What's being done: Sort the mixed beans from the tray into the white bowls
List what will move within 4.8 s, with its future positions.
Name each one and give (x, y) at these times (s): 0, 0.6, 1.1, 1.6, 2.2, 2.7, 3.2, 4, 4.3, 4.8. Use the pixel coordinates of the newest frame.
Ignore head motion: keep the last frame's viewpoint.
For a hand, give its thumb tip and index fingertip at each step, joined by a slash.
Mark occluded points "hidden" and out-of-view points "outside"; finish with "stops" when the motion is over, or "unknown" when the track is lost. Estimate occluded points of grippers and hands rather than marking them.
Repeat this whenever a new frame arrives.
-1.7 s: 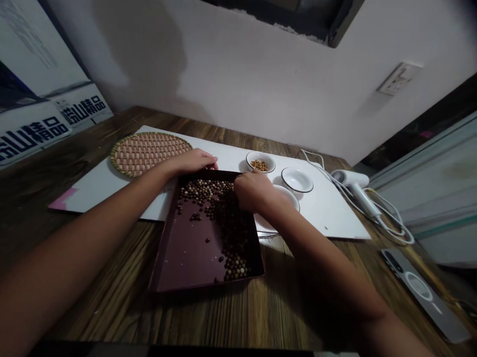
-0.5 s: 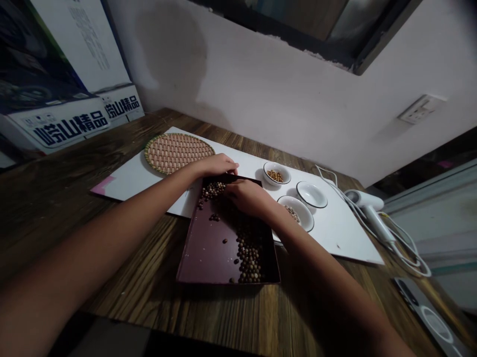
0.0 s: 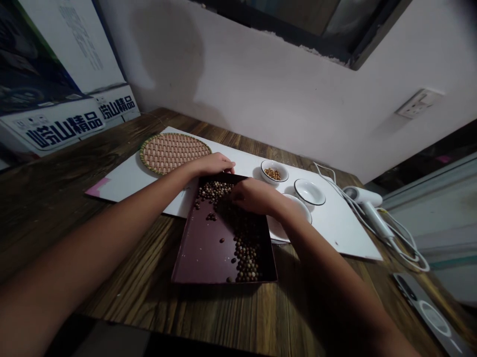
right hand: (238, 201)/(233, 204) (226, 191)/(226, 195) (213, 190)/(213, 198) (286, 204)/(287, 207) (230, 185)/(226, 189) (236, 178)/(232, 178) (236, 184)/(233, 190) (231, 184)/(227, 190) (245, 175)/(240, 179) (237, 184)/(235, 189)

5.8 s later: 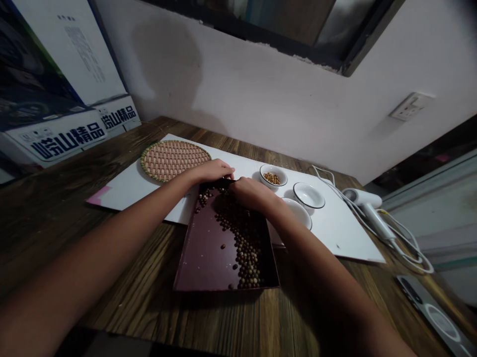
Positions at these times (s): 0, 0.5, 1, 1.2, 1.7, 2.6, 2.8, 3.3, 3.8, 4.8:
pinch of pale beans: hidden (274, 190) (304, 197) hidden hidden hidden hidden hidden hidden hidden
right hand: (237, 191)/(235, 196) (279, 193)/(275, 190) (307, 199)/(305, 199) (298, 193)/(302, 198) (234, 188)/(229, 193) (231, 193)/(227, 199) (233, 199)/(230, 205) (231, 204)/(227, 206) (294, 202)/(291, 202) (253, 204)/(257, 208)

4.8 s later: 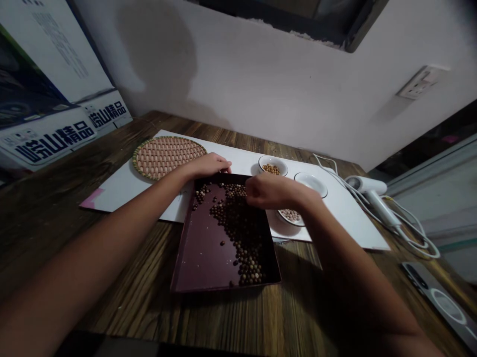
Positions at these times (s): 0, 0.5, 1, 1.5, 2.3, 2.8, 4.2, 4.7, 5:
right hand: (252, 198)/(256, 202) (261, 195)/(256, 199) (246, 202)/(244, 203) (284, 178)/(294, 187) (251, 216)/(254, 223) (255, 226)/(259, 228) (299, 210)/(295, 211) (260, 260)/(263, 268) (255, 260)/(258, 262)

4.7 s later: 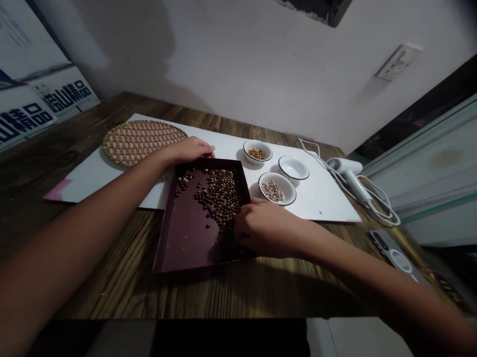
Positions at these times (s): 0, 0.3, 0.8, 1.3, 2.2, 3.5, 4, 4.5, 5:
left hand: (216, 153)/(214, 161) (216, 152)/(213, 161) (216, 153)/(213, 161) (217, 151)/(213, 161) (203, 117)/(212, 154) (208, 122)/(212, 156) (210, 123)/(210, 155) (210, 128)/(213, 156) (212, 128)/(213, 156)
right hand: (244, 238)/(247, 245) (239, 239)/(242, 240) (244, 249)/(244, 255) (242, 244)/(247, 246) (187, 177)/(184, 181) (187, 181)/(183, 185) (199, 175)/(187, 175) (208, 182)/(201, 189) (213, 181)/(206, 186)

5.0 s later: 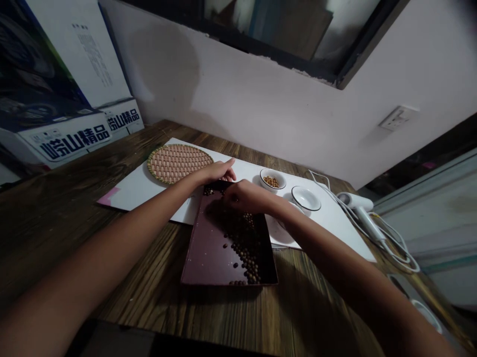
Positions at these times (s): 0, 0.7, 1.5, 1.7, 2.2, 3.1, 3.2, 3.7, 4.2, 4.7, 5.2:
right hand: (235, 203)/(229, 207) (229, 208)/(222, 214) (233, 205)/(229, 209) (237, 205)/(232, 211) (229, 202)/(223, 206) (292, 208)/(289, 206) (294, 212)/(292, 211) (295, 208)/(295, 209) (250, 209)/(247, 210) (245, 194)/(241, 198) (244, 196)/(237, 198)

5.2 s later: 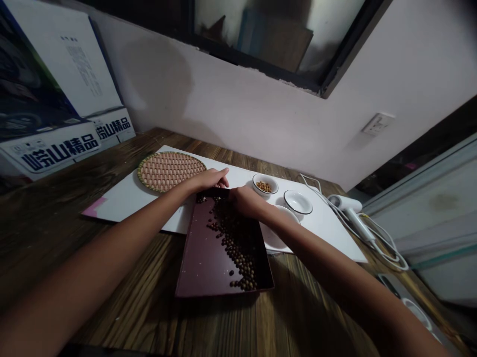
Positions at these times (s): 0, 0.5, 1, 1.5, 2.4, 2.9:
left hand: (232, 169)/(228, 187) (232, 170)/(228, 187) (232, 170)/(228, 188) (233, 172)/(228, 188) (233, 178)/(227, 188) (235, 180)/(227, 189)
right hand: (237, 202)/(230, 204) (237, 209)/(231, 212) (252, 190)/(244, 192) (243, 197)/(241, 203) (243, 202)/(241, 208) (237, 208)/(233, 204)

